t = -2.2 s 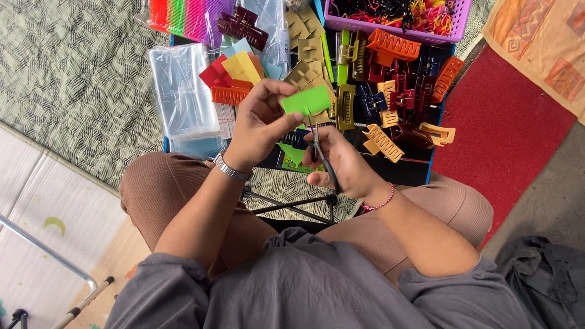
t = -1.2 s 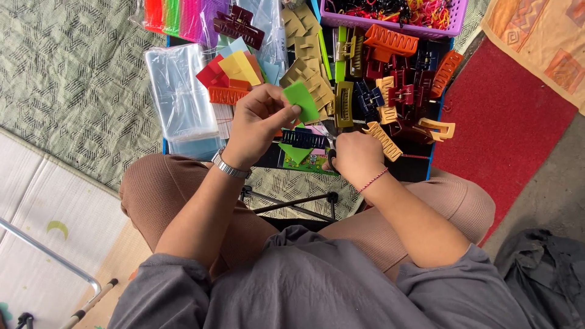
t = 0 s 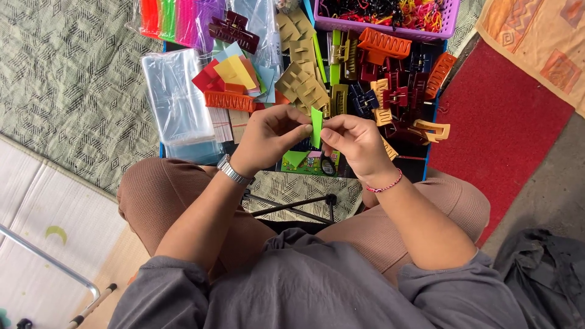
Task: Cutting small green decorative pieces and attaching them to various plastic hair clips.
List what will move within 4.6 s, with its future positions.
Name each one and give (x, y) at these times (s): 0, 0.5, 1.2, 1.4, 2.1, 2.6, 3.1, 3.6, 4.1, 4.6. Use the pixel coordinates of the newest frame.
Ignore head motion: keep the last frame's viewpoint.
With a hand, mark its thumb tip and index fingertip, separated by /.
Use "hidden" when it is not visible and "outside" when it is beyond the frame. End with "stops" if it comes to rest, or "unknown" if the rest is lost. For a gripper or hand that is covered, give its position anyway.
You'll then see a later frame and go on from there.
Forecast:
green paper square: (316, 127) (314, 121) (317, 118) (318, 119) (318, 124) (316, 115) (224, 71) (222, 69) (231, 71) (231, 71)
left hand: (310, 130)/(311, 124) (300, 118)/(296, 122) (313, 136)/(307, 122) (314, 138)/(309, 124) (311, 130)/(306, 123) (261, 111)/(262, 94) (223, 112)/(224, 94) (227, 110)/(225, 95) (228, 101)/(220, 87) (266, 103)/(236, 51)
right hand: (321, 129)/(318, 131) (336, 120)/(332, 124) (322, 125)/(320, 121) (323, 125)/(322, 125) (328, 122)/(328, 117) (333, 100)/(335, 99) (247, 61)/(244, 62) (242, 65)/(242, 68) (284, 83)/(284, 77) (306, 122)/(307, 116)

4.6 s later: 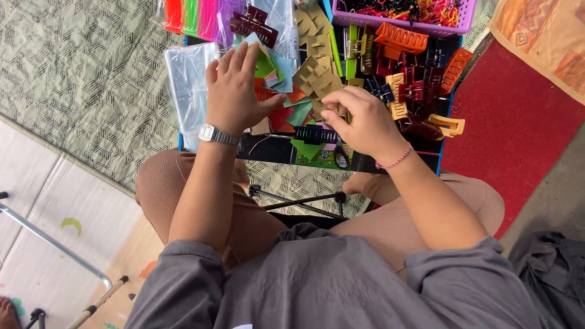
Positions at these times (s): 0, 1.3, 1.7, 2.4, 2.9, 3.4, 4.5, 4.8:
green paper square: hidden hidden (314, 144) (313, 135) (313, 134) (305, 103) (332, 125) (333, 127)
navy claw clip with paper squares: (315, 134) (317, 135) (323, 128) (329, 120) (330, 120) (332, 116) hidden hidden
left hand: (284, 96)/(257, 44) (249, 67)/(231, 42) (306, 140)/(289, 140) (305, 156)/(310, 156) (310, 156)/(313, 150) (291, 116)/(292, 105) (319, 127)/(318, 123) (320, 122)/(328, 116)
right hand: (325, 113)/(326, 108) (333, 148)/(337, 124) (333, 143)/(333, 123) (334, 135)/(339, 119) (334, 134)/(341, 118) (333, 131)/(342, 115) (340, 122)/(341, 110) (346, 125)/(347, 109)

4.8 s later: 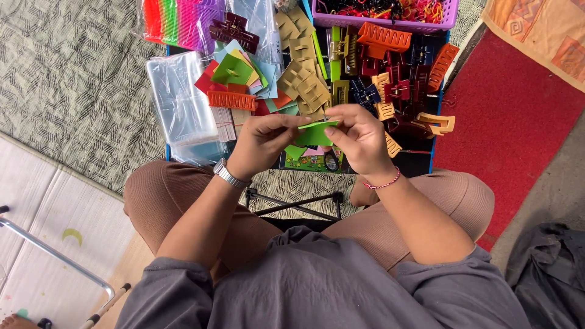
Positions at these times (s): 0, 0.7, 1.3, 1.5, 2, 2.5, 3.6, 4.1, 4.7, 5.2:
green paper square: (314, 133) (313, 129) (314, 120) (315, 127) (316, 132) (318, 135) (310, 123) (299, 114) (292, 102) (272, 100)
black-handled scissors: (330, 159) (330, 159) (330, 159) (330, 159) (330, 159) (330, 159) (330, 159) (330, 159) (331, 152) (343, 148)
left hand: (301, 128)/(308, 122) (310, 136)/(308, 115) (318, 129)/(311, 123) (316, 132)/(310, 126) (314, 138)/(308, 121) (314, 142)/(310, 117) (308, 126)/(298, 106) (300, 117)/(295, 108) (297, 121)/(286, 104) (283, 111)/(282, 102)
right hand: (328, 129)/(328, 113) (322, 131)/(323, 119) (319, 131)/(325, 116) (321, 127)/(322, 120) (323, 125)/(322, 123) (325, 125)/(327, 124) (317, 132)/(318, 131) (326, 122)/(327, 123) (334, 163)/(348, 144) (350, 170)/(357, 137)

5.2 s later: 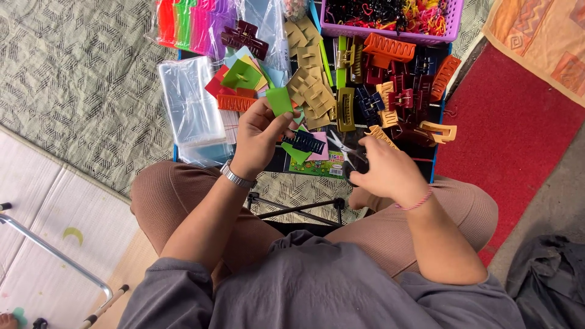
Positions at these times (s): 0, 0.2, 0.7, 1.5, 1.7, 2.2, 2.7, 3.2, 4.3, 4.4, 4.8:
green paper square: (281, 104) (293, 100) (313, 125) (324, 127) (310, 107) (304, 101) (315, 111) stops
black-handled scissors: (347, 154) (355, 140) (363, 127) (363, 122) (345, 124) (320, 155) stops
left hand: (291, 115)/(290, 107) (299, 120)/(290, 97) (310, 143)/(312, 134) (318, 137)/(307, 143) (302, 119)/(295, 133) (295, 109)/(286, 126) (308, 120)/(297, 133) stops
right hand: (354, 174)/(361, 143) (365, 160)/(353, 126) (356, 143)/(350, 124) (338, 130)/(339, 133) (344, 139)/(333, 112) (306, 176)/(306, 146) (308, 164)/(307, 142) (308, 163)/(308, 143) (304, 163)/(306, 143) stops

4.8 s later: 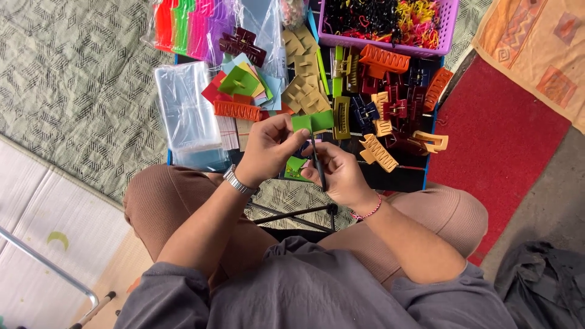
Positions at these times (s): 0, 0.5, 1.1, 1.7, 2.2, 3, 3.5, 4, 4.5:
green paper square: (313, 122) (311, 121) (316, 132) (317, 132) (316, 132) (316, 131) (312, 124) (299, 123) (306, 124)
black-handled scissors: (316, 158) (318, 170) (322, 170) (323, 169) (324, 170) (323, 166) (323, 172) (344, 171) (329, 155)
left hand: (306, 132)/(296, 142) (304, 131)/(294, 142) (309, 142)/(296, 152) (309, 141)/(296, 152) (309, 142)/(297, 153) (309, 141)/(296, 152) (305, 136)/(294, 147) (300, 131)/(283, 130) (304, 131)/(294, 113)
right hand: (299, 170)/(302, 151) (304, 191)/(302, 165) (308, 187)/(307, 164) (312, 188)/(308, 164) (310, 188)/(308, 164) (306, 185)/(307, 163) (312, 201)/(303, 159) (332, 189)/(352, 170) (329, 170)/(340, 162)

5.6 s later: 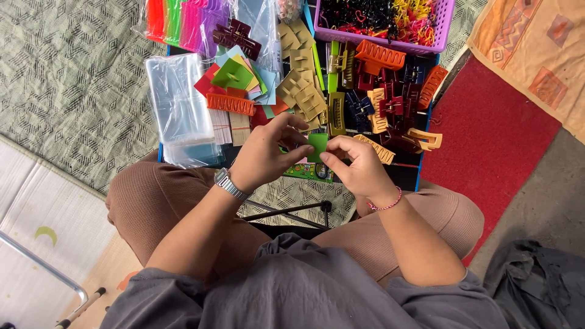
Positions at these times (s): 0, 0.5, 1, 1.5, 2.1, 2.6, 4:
green paper square: (317, 147) (319, 140) (318, 140) (318, 139) (321, 135) (318, 140) (227, 71)
left hand: (309, 151)/(306, 129) (321, 154)/(315, 141) (304, 131)/(304, 138) (321, 149)/(316, 143) (313, 151)/(311, 140) (311, 144)/(308, 139) (238, 120)/(231, 101)
right hand: (323, 154)/(322, 155) (310, 155)/(321, 161) (330, 141)/(335, 148) (323, 145)/(323, 139) (322, 144)/(322, 143) (323, 144)/(324, 140) (243, 67)/(238, 68)

